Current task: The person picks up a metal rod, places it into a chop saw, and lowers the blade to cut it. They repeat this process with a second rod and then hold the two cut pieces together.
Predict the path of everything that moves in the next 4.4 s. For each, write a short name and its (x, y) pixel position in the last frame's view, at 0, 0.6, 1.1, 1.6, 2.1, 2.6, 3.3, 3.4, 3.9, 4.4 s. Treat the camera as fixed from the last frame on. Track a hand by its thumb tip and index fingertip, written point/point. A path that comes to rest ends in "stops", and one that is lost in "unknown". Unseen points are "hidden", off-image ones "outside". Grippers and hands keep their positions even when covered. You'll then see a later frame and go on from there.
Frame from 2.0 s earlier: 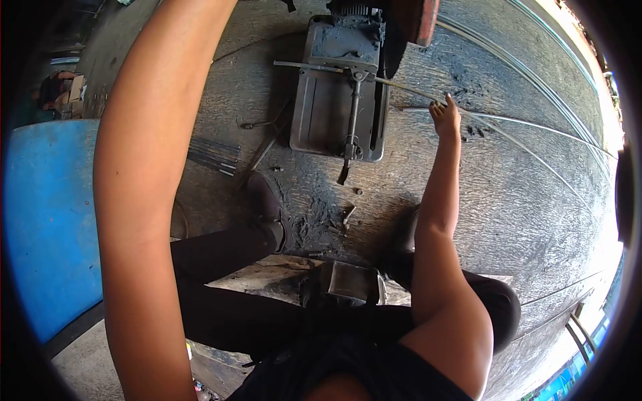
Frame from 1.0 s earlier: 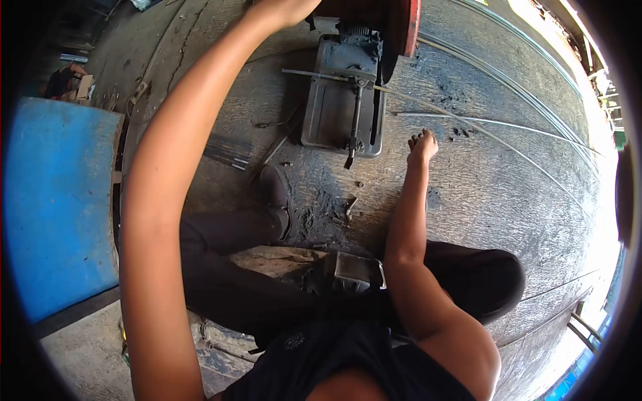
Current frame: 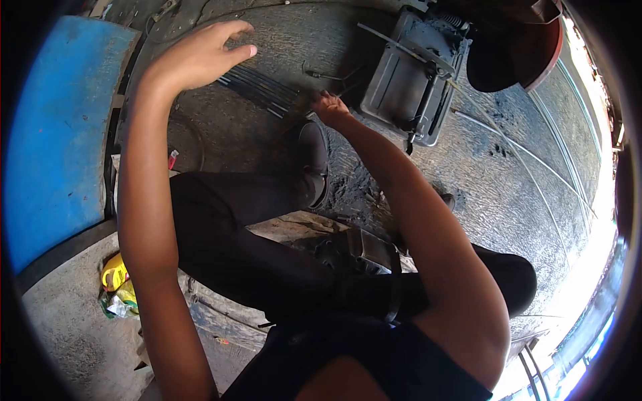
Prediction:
short metal rod: (319, 108) (332, 53) (410, 46) (406, 46) (405, 44) (407, 45) stops
left hand: (253, 51)/(247, 29) (200, 7)/outside (227, 12)/outside unknown
right hand: (318, 108)/(315, 104) (339, 63)/(334, 56) (397, 39)/(397, 39) (400, 48)/(399, 40) (393, 39)/(389, 32) (389, 39)/(391, 35) (387, 42)/(390, 34) (386, 42)/(390, 34) (385, 76)/(388, 70) (473, 132)/(467, 129)

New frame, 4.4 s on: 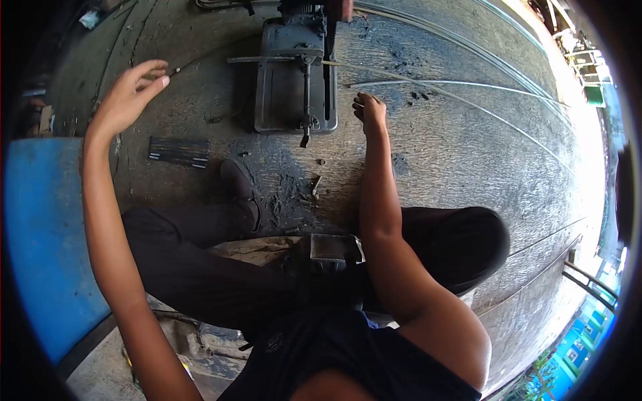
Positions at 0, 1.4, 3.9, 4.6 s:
long metal rod: (446, 93) (425, 81) (434, 91) (434, 91)
red chop saw head: (336, 10) (336, 10) outside (334, 29)
left hand: (166, 79)/(162, 66) (167, 91)/(168, 81) outside (305, 1)/outside
right hand: (360, 93)/(356, 94) (347, 64)/(342, 70) outside (343, 26)/(372, 4)

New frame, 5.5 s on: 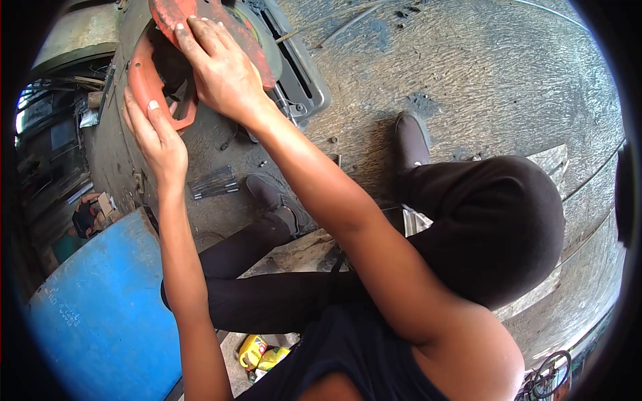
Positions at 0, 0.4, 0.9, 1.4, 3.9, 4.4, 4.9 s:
red chop saw head: (196, 52) (192, 53) (171, 93) (181, 90) hidden hidden hidden
left hand: (151, 100)/(132, 85) (151, 100)/(132, 85) (137, 117)/(128, 92) (150, 124)/(157, 106) unknown

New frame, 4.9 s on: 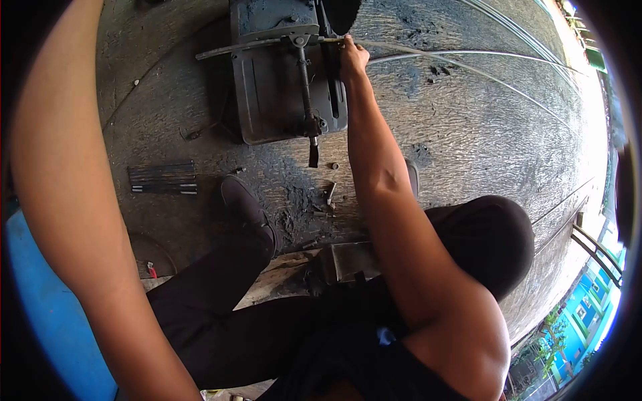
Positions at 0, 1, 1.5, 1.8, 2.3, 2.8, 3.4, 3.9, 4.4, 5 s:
long metal rod: hidden (473, 76) (473, 76) (473, 76) (473, 76) (466, 72) (403, 53) (394, 52) (480, 82) (480, 82)
red chop saw head: hidden (337, 1) outside (347, 1) (344, 5) (344, 6) (346, 2) (346, 3) (335, 14) (322, 13)

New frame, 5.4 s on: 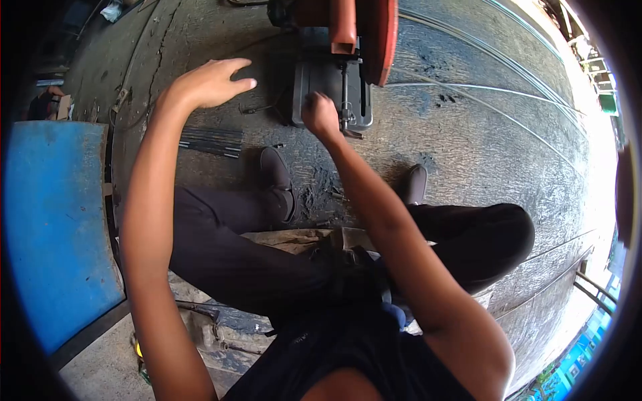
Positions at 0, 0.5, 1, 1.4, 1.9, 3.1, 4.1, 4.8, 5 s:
short metal rod: hidden (303, 49) (262, 73) (256, 127) (275, 124) stops
metal vise crank handle: (351, 134) (351, 134) (351, 134) (351, 134) (345, 136) (342, 132) stops
left hand: (255, 82)/(245, 60) (215, 93)/(210, 73) (215, 93)/(208, 73) (220, 86)/(214, 64) (307, 34)/outside (327, 43)/(344, 10) (326, 45)/(345, 9) (328, 45)/(340, 5) unknown
right hand: (310, 103)/(312, 98) (294, 53)/(295, 51) (262, 74)/(261, 73) (249, 138)/(247, 133) (349, 134)/(359, 134) (356, 129)/(350, 133) (352, 129)/(342, 127) (351, 126)/(339, 124) (350, 128)/(344, 130)

